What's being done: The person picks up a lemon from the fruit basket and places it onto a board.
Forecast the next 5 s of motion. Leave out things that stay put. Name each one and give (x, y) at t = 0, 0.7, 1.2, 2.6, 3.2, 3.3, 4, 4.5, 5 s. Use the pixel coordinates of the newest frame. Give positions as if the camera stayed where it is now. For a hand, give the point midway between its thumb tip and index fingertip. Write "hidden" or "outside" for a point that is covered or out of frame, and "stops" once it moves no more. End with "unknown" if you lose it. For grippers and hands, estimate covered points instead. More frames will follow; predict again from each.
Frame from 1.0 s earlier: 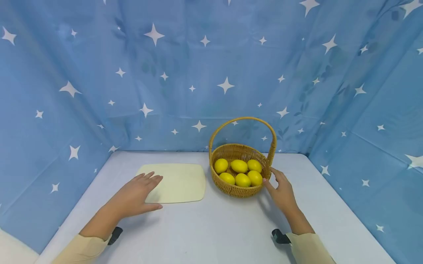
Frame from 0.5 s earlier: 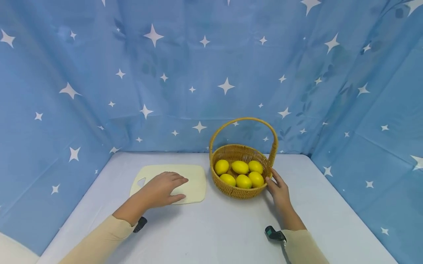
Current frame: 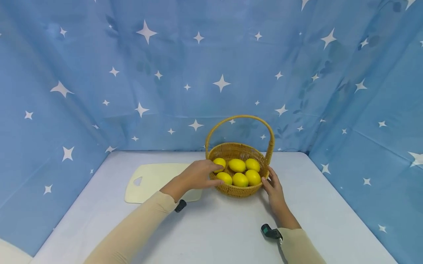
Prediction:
yellow lemon: (224, 178) (224, 178) (227, 178) (227, 169) (214, 161) (211, 161) (194, 160) (189, 164) (188, 166)
left hand: (227, 177) (236, 174) (235, 177) (236, 169) (223, 162) (219, 161) (202, 160) (197, 165) (193, 166)

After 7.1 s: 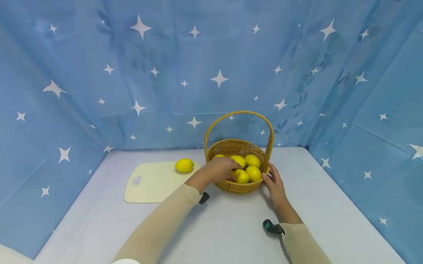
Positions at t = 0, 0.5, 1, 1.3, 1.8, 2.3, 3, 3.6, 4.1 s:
yellow lemon: (242, 177) (242, 176) (243, 176) (241, 176) (238, 173) (225, 169) (199, 172) (171, 176) (164, 168)
left hand: (242, 177) (248, 178) (249, 178) (247, 176) (244, 175) (232, 171) (204, 176) (176, 177) (168, 169)

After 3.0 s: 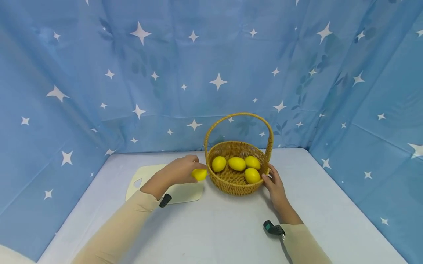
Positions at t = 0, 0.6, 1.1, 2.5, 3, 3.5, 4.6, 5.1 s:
yellow lemon: (199, 174) (171, 178) (164, 170) (162, 167) (159, 168) stops
left hand: (204, 177) (176, 179) (168, 171) (170, 167) (196, 169) (222, 176) (254, 177) (257, 179)

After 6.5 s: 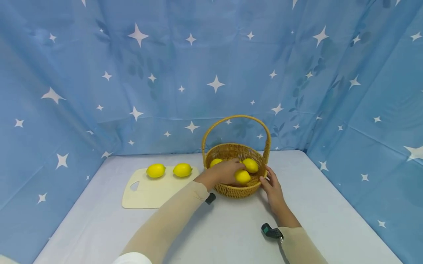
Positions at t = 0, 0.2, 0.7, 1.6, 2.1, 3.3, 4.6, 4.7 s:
yellow lemon: (242, 176) (237, 172) (220, 169) (187, 163) (160, 162) (137, 169) (143, 171) (141, 171)
left hand: (247, 177) (241, 173) (224, 170) (190, 163) (163, 163) (141, 168) (147, 171) (145, 171)

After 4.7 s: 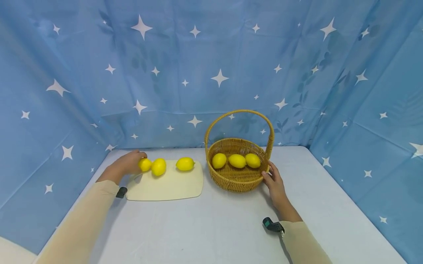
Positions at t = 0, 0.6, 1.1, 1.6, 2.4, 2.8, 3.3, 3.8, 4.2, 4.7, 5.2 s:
yellow lemon: (159, 167) (159, 167) (159, 167) (169, 167) (167, 165) (168, 165) (168, 165) (164, 164) stops
left hand: (148, 165) (152, 166) (164, 166) (172, 167) (172, 164) (170, 165) (172, 165) (181, 163) (200, 167) (222, 167) (231, 162)

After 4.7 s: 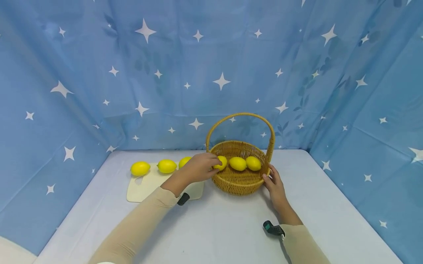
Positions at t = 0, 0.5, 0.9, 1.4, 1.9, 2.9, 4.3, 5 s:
yellow lemon: (221, 163) (221, 163) (223, 165) (225, 167) (227, 168) (230, 167) (196, 174) (188, 182)
left hand: (223, 169) (232, 164) (230, 164) (231, 164) (233, 164) (236, 168) (200, 176) (193, 184)

